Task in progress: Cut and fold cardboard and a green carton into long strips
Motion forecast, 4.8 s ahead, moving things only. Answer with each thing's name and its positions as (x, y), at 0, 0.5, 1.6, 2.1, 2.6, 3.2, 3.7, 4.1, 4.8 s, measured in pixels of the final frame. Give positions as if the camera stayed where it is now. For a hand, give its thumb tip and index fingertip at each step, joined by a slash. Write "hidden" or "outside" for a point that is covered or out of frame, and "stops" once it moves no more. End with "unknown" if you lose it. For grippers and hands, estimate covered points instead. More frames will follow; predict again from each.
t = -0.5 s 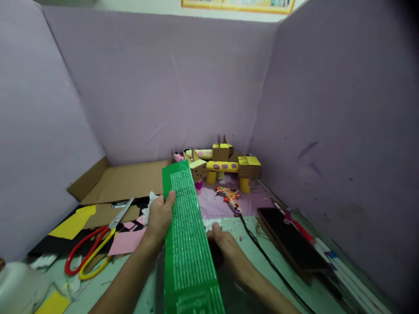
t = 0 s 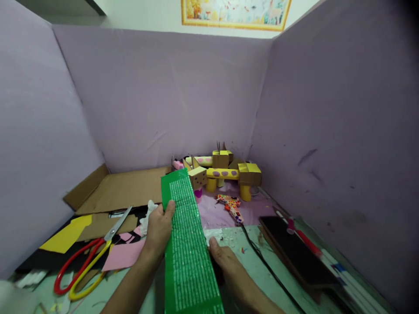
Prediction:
flattened green carton: (186, 237) (195, 242) (197, 247) (183, 242) (184, 241) (183, 240) (183, 235) (183, 233) (187, 234)
left hand: (179, 198)/(175, 213) (189, 204)/(189, 211) (191, 207)/(189, 216) (173, 199)/(173, 209) (174, 199)/(173, 211) (174, 199)/(173, 211) (175, 199)/(172, 211) (175, 198)/(173, 210) (177, 200)/(177, 211)
right hand: (210, 235)/(206, 277) (206, 243)/(217, 270) (211, 235)/(224, 258) (206, 240)/(207, 276) (204, 246)/(199, 279) (203, 248)/(196, 279) (200, 251)/(194, 282) (193, 276)/(181, 271) (191, 276)/(181, 264)

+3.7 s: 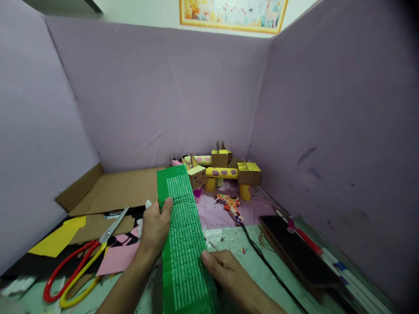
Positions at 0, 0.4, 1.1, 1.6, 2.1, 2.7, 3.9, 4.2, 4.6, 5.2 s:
flattened green carton: (183, 235) (182, 234) (186, 235) (188, 236) (211, 234) (186, 218) (229, 253) (235, 255) (226, 261) (225, 264)
left hand: (174, 198)/(170, 211) (174, 197)/(172, 209) (176, 199)/(176, 211) (178, 200)/(178, 209) (200, 212)/(201, 212) (191, 208)/(183, 203) (236, 270)/(233, 261) (243, 281)/(242, 277) (222, 228)/(219, 233) (212, 231)/(211, 234)
right hand: (201, 252)/(194, 285) (193, 279)/(180, 274) (192, 279)/(180, 266) (188, 277)/(188, 277) (206, 252)/(202, 248) (196, 278)/(197, 294) (235, 214)/(221, 215) (232, 219)/(224, 219) (222, 230)/(215, 231) (216, 235)/(212, 238)

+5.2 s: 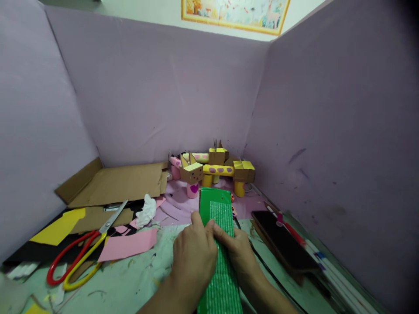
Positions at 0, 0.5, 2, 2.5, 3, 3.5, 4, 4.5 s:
flattened green carton: (219, 250) (200, 251) (212, 244) (218, 243) (204, 221) (201, 232) (199, 241) (215, 247)
left hand: (208, 222)/(207, 225) (188, 202)/(190, 203) (168, 306)/(176, 293) unknown
right hand: (211, 225)/(208, 228) (196, 250)/(188, 247) (240, 209)/(236, 204) (248, 207)/(245, 205) (236, 214)/(223, 209) unknown

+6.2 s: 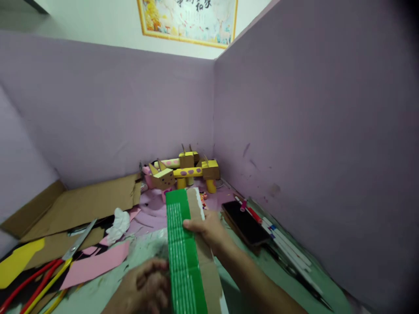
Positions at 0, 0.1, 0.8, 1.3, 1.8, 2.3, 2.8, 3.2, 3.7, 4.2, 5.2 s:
flattened green carton: (191, 255) (181, 268) (117, 290) (119, 289) (144, 292) (144, 291) (144, 291) (143, 291) (138, 285) (127, 269) (147, 264)
left hand: (161, 262)/(163, 263) (151, 249)/(155, 252) (102, 239)/(104, 259) (109, 238)/(113, 252) (115, 242)/(135, 236) (117, 241)/(134, 238) (118, 241)/(135, 236) (133, 246)/(135, 243) (136, 249)/(136, 238) (110, 249)/(107, 238) (147, 278)/(162, 255)
right hand: (186, 224)/(185, 217) (171, 246)/(171, 238) (117, 312)/(122, 300) (115, 303)/(118, 295) (129, 280)/(133, 279) (129, 279)/(131, 277) (130, 279)/(132, 277) (129, 279)/(134, 277) (128, 281)/(131, 278) (150, 300)/(150, 274) (155, 274)/(142, 275)

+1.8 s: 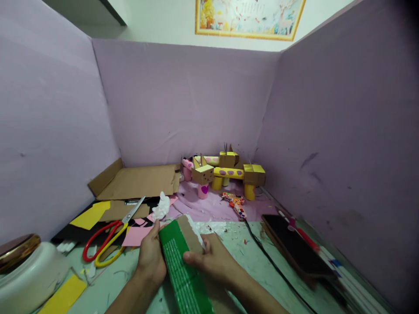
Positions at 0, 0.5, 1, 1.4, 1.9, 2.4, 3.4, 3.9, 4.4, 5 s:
flattened green carton: (191, 275) (192, 275) (192, 274) (192, 274) (188, 267) (179, 248) (198, 251) (224, 261) (225, 262) (219, 265)
left hand: (165, 220)/(181, 220) (167, 220)/(180, 222) (168, 220)/(182, 221) (181, 229)/(182, 226) (184, 232)/(183, 222) (166, 226)/(162, 215) (202, 264)/(211, 247) (233, 300)/(237, 291) (220, 259)/(216, 271) (215, 194)/(211, 213)
right hand: (182, 259)/(182, 259) (183, 259)/(181, 257) (183, 259)/(181, 257) (184, 259)/(184, 258) (182, 260)/(182, 258) (200, 285)/(198, 261) (204, 263)/(194, 259) (226, 224)/(218, 227) (224, 232)/(220, 230) (216, 244)/(215, 244)

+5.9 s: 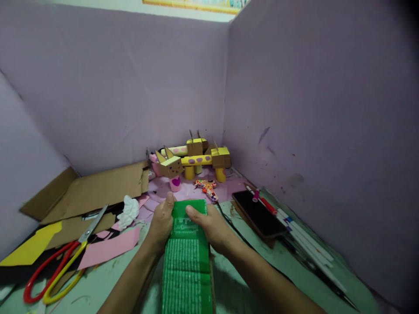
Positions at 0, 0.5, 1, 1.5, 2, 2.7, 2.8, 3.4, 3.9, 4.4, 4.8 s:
flattened green carton: (188, 260) (193, 267) (169, 273) (185, 242) (175, 237) (176, 224) (174, 223) (142, 218) (139, 211) (152, 218) (189, 252)
left hand: (180, 190)/(179, 210) (203, 251)/(205, 243) (169, 225)/(169, 221) (197, 287)/(197, 268) (187, 280)/(186, 256) (190, 307)/(190, 284) (188, 305)/(189, 281) (158, 274)/(162, 267) (156, 280)/(160, 268) (159, 295)/(170, 266) outside
right hand: (185, 206)/(179, 211) (194, 200)/(192, 208) (166, 263)/(168, 265) (184, 228)/(185, 231) (174, 257)/(185, 260) (179, 246)/(184, 250) (180, 246)/(185, 252) (158, 303)/(162, 303) outside/(163, 313) (182, 232)/(182, 236) (176, 252)/(164, 236)

